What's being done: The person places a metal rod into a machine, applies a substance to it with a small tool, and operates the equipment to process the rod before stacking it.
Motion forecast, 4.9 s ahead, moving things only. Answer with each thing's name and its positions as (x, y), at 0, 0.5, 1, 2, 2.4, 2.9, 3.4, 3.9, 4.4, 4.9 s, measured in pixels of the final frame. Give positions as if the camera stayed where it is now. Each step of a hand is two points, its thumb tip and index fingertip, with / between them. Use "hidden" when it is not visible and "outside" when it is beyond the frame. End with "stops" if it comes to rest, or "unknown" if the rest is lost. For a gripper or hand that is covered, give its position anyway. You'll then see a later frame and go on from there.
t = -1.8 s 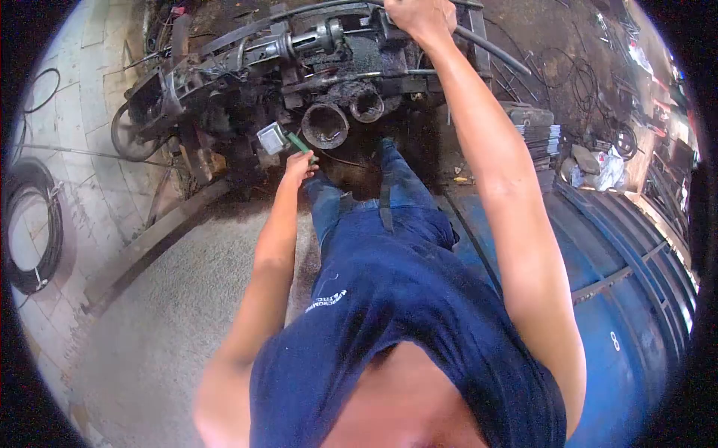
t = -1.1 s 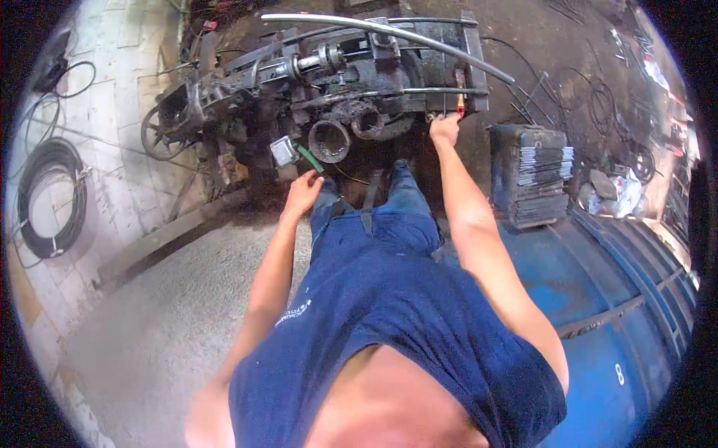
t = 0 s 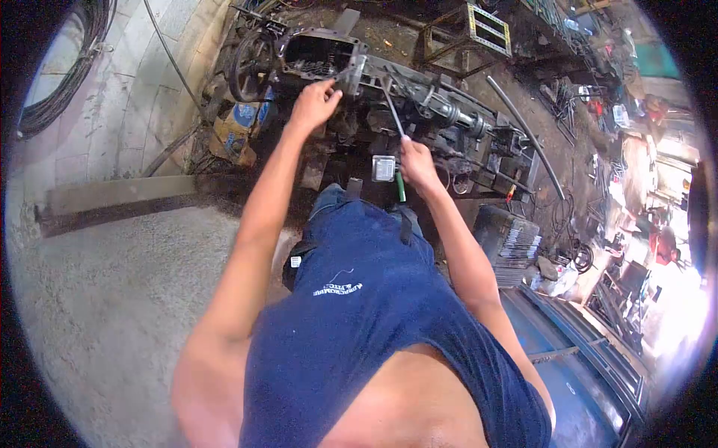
thin metal rod: (394, 110) (309, 83) (354, 83) (343, 44) (348, 62) (342, 47) (346, 50) (339, 47) (347, 53) (355, 66)
left hand: (341, 93)/(332, 82) (254, 42)/(240, 46) (227, 61)/(230, 62) (258, 37)/(248, 39) (241, 61)/(236, 65) (257, 36)/(247, 38) (253, 47)/(245, 48) (254, 38)/(244, 38) (246, 47)/(245, 52) (249, 47)/(242, 51)
right hand: (404, 137)/(400, 158) (331, 106)/(327, 118) (389, 103)/(401, 112) (383, 52)/(402, 55) (391, 76)/(413, 84) (382, 55)/(402, 54) (385, 60)/(406, 64) (381, 55)/(402, 58) (386, 65)/(405, 68) (388, 97)/(400, 119)

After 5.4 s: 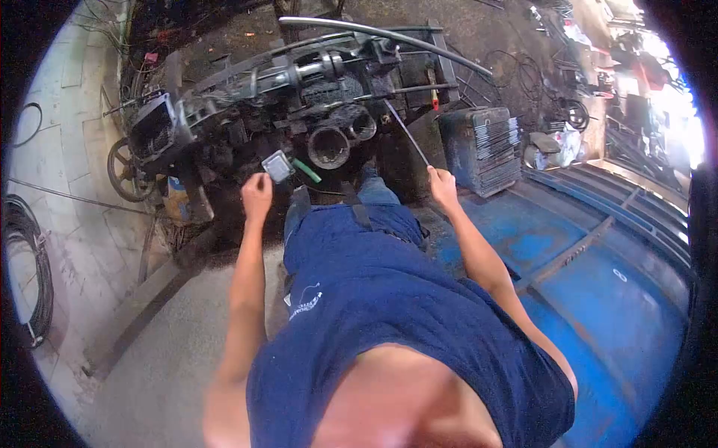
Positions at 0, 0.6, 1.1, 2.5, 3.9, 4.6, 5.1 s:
thin metal rod: (408, 136) (425, 96) hidden (460, 123) stops
left hand: (267, 175)/(265, 175) (306, 171)/(311, 173) (290, 162)/(296, 161) (290, 163)/(293, 160) (289, 162)/(297, 161) stops
right hand: (427, 167)/(430, 181) (425, 103)/(429, 100) (397, 25)/(401, 16) (399, 27)/(408, 27) (403, 26)/(411, 34) stops

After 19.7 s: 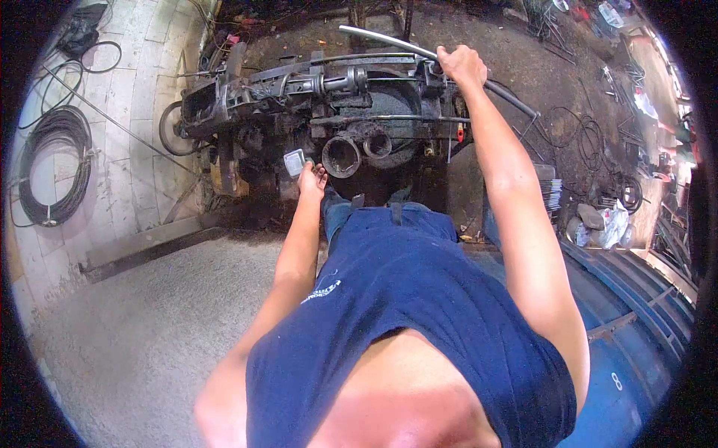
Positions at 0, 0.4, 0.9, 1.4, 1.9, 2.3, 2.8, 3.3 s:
long steel handle bar: (447, 60) (447, 61) (447, 61) (450, 61) (449, 58) (442, 55) (466, 60) (480, 69)
green switch lever: (310, 161) (310, 161) (310, 162) (310, 162) (316, 173) stops
left hand: (308, 161)/(312, 163) (308, 161)/(311, 163) (308, 162)/(312, 162) (307, 161)/(312, 162) (323, 181)/(326, 183) (331, 179)/(326, 182) (310, 176)/(300, 169) (412, 36)/(403, 15)
right hand: (441, 49)/(458, 58) (439, 49)/(457, 58) (440, 49)/(458, 59) (445, 49)/(462, 58) (446, 45)/(464, 58) (435, 56)/(462, 70) (471, 59)/(487, 71) (552, 106)/(541, 101)

